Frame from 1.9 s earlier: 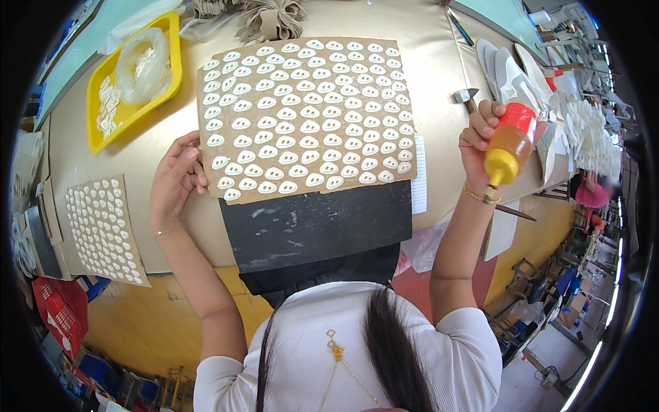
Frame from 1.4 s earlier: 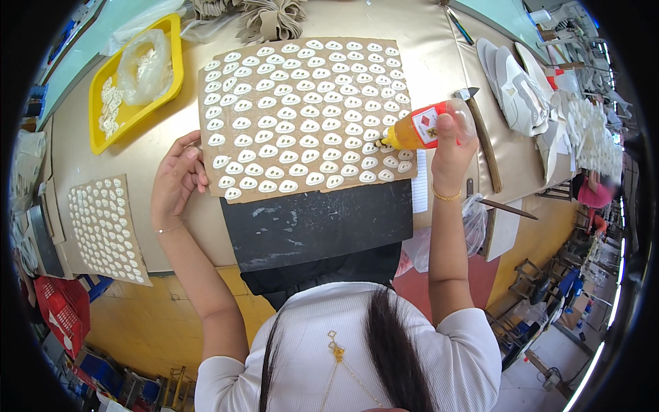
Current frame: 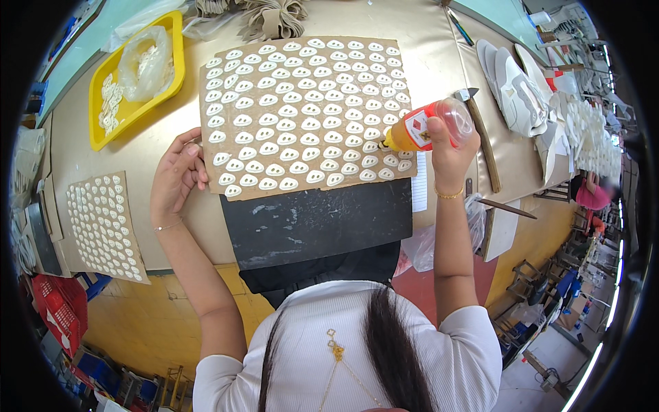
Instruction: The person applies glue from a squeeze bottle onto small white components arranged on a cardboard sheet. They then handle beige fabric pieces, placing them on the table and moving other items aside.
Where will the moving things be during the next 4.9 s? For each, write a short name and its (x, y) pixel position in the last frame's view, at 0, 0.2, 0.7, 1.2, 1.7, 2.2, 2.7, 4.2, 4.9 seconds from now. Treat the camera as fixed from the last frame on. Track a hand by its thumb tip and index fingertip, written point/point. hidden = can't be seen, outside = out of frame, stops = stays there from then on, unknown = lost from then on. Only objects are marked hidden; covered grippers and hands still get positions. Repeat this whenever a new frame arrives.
glue squeeze bottle with red label and yellow cap: (425, 127) (427, 136) (414, 137) (435, 143) (417, 138) (416, 153) (423, 147) (418, 174) (416, 165)
right hand: (424, 116)/(433, 107) (431, 128)/(437, 119) (428, 133)/(433, 120) (458, 136)/(452, 120) (428, 129)/(427, 117) (407, 152)/(419, 136) (418, 144)/(429, 132) (410, 178)/(423, 160) (404, 168)/(425, 147)

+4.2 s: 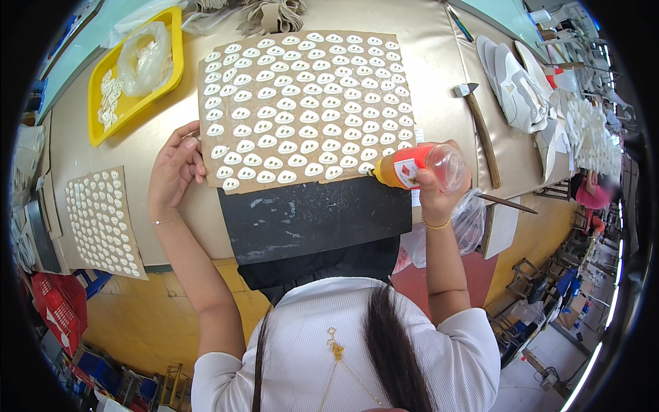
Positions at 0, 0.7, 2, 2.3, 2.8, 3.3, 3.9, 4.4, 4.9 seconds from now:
glue squeeze bottle with red label and yellow cap: (417, 167) (416, 157) (432, 148) (433, 148) (442, 164) (431, 170) (531, 162) (538, 157) (534, 100)
left hand: (192, 138)/(200, 125) (192, 139)/(200, 126) (191, 139)/(198, 125) (191, 140)/(198, 124) (189, 139)/(196, 123) (189, 138)/(197, 123) (189, 135)/(195, 120) (153, 131)/(160, 121) (158, 132)/(169, 106)
right hand: (409, 171)/(423, 153) (403, 160)/(424, 140) (438, 142)/(442, 125) (426, 140)/(436, 131) (434, 159)/(445, 149) (418, 169)/(436, 156) (547, 164)/(534, 143) (542, 164)/(527, 141) (531, 97)/(516, 76)

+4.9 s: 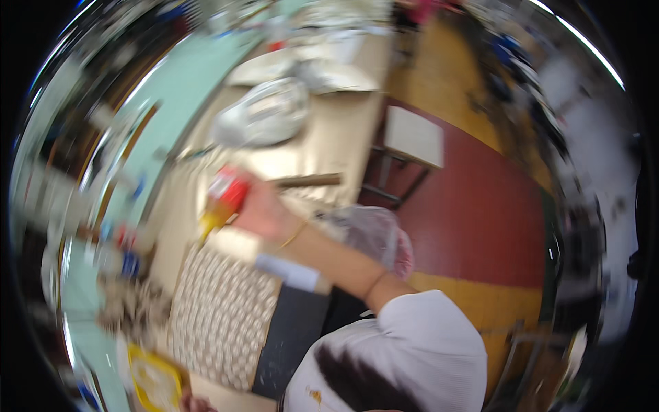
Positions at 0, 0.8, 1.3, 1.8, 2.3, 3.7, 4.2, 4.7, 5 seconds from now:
glue squeeze bottle with red label and yellow cap: (223, 200) (161, 181) (162, 174) (152, 206) stops
small white paper tag: hidden hidden hidden hidden hidden hidden (142, 157) (133, 173) (128, 182)
left hand: (194, 399)/(185, 384) outside outside/(123, 402) outside unknown
right hand: (240, 164)/(221, 174) (160, 205)/(147, 180) (156, 203)/(154, 199) (139, 205)/(134, 198) (88, 229)/(82, 216) (38, 254)/(36, 247) (136, 159)/(138, 152) (119, 194)/(112, 200) (122, 202)/(116, 206)

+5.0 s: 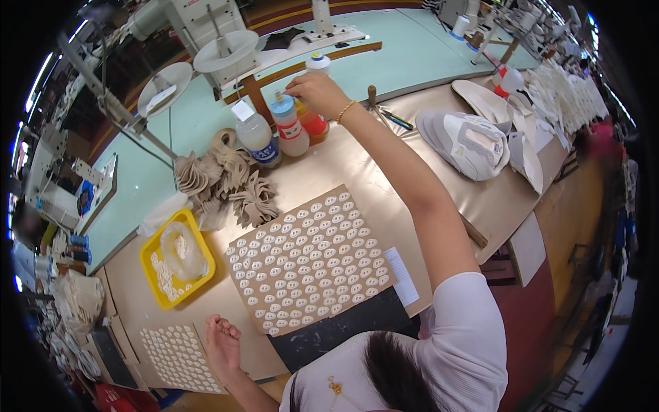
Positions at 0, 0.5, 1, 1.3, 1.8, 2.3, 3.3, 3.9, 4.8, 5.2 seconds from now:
small white paper tag: (320, 90) (303, 91) (335, 75) (312, 210) (318, 285) (298, 256) (358, 213) (375, 202) (325, 123) (314, 94)
green and black thread snips: (395, 118) (395, 118) (395, 118) (395, 118) (395, 118) (397, 118) (372, 223) (386, 213) (350, 119) (337, 90)
left hand: (211, 322)/(216, 317) (214, 319)/(219, 315) (217, 311)/(223, 306) (263, 279)/(263, 263) (304, 291)/(301, 280) (291, 266)/(288, 256) (348, 214)/(349, 206) (365, 204)/(365, 198) (308, 191)/(297, 180) (290, 206)/(285, 196)
right hand: (297, 96)/(287, 94) (318, 92)/(303, 86) (343, 75)/(335, 70) (318, 205)/(310, 192) (368, 224)/(369, 211) (399, 122)/(398, 117) (369, 209)/(370, 221) (379, 196)/(378, 205) (339, 121)/(346, 131) (325, 92)/(332, 97)

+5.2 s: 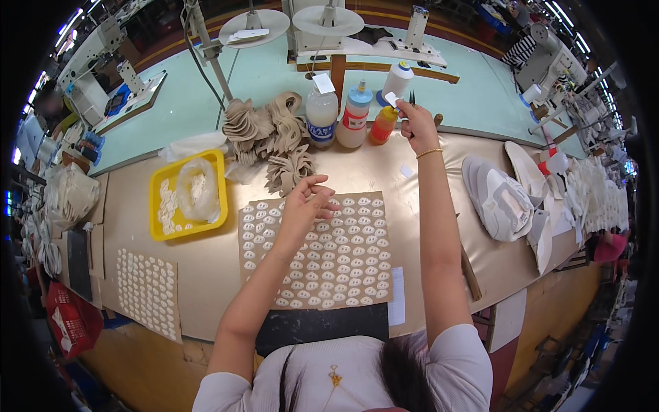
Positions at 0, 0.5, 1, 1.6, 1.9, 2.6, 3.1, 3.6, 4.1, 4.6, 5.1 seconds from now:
large cardboard sheet with white components: (316, 252) (316, 252) (316, 252) (311, 256) (293, 234) (174, 245) (235, 185) (302, 150) stops
green and black thread snips: (412, 105) (421, 123) (397, 174) stops
small tied bundle of beige fabric pieces: (289, 170) (289, 170) (289, 170) (289, 170) (289, 170) (290, 173) (356, 194) (413, 223) (396, 237) (320, 313) (306, 299)
left hand: (328, 191)/(325, 179) (319, 194)/(319, 184) (225, 245)/(226, 238) (235, 265)/(246, 260) (209, 250)/(219, 243) (132, 306)/(130, 293) (161, 234)/(165, 217) (220, 164)/(229, 157) (207, 165)/(211, 154) (305, 276)/(324, 266) (289, 286)/(308, 279)
right hand: (399, 102)/(402, 108) (419, 101)/(418, 112) (401, 171)/(411, 156) (410, 218)/(401, 209) (413, 204)/(392, 192) (296, 174)/(315, 159) (366, 202)/(376, 181) (421, 234)/(431, 217) (404, 247)/(417, 225) (340, 310)/(326, 283) (324, 375)/(314, 369)

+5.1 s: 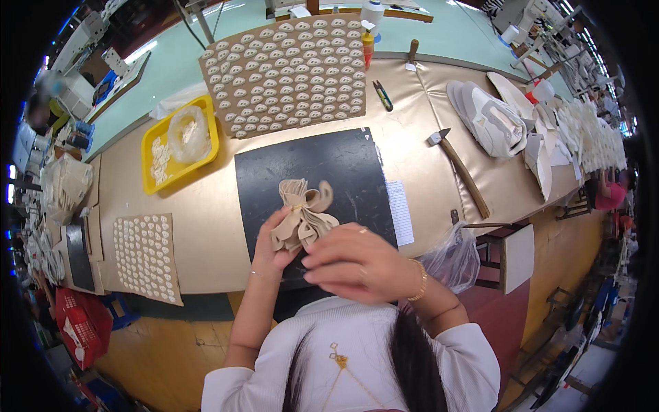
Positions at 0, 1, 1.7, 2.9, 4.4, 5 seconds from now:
small tied bundle of beige fabric pieces: (303, 216) (280, 283) (273, 289) (252, 218) (255, 192) (284, 182)
left hand: (284, 207)/(304, 200) (294, 238)/(301, 230) (313, 221)/(315, 217) (315, 195)/(312, 192) (281, 192)/(295, 188) (305, 190)/(291, 184)
right hand: (329, 290)/(315, 275) (328, 256)/(327, 251) (324, 217)/(318, 212) (320, 193)/(321, 190) (320, 187)/(324, 188) (305, 190)/(303, 185)

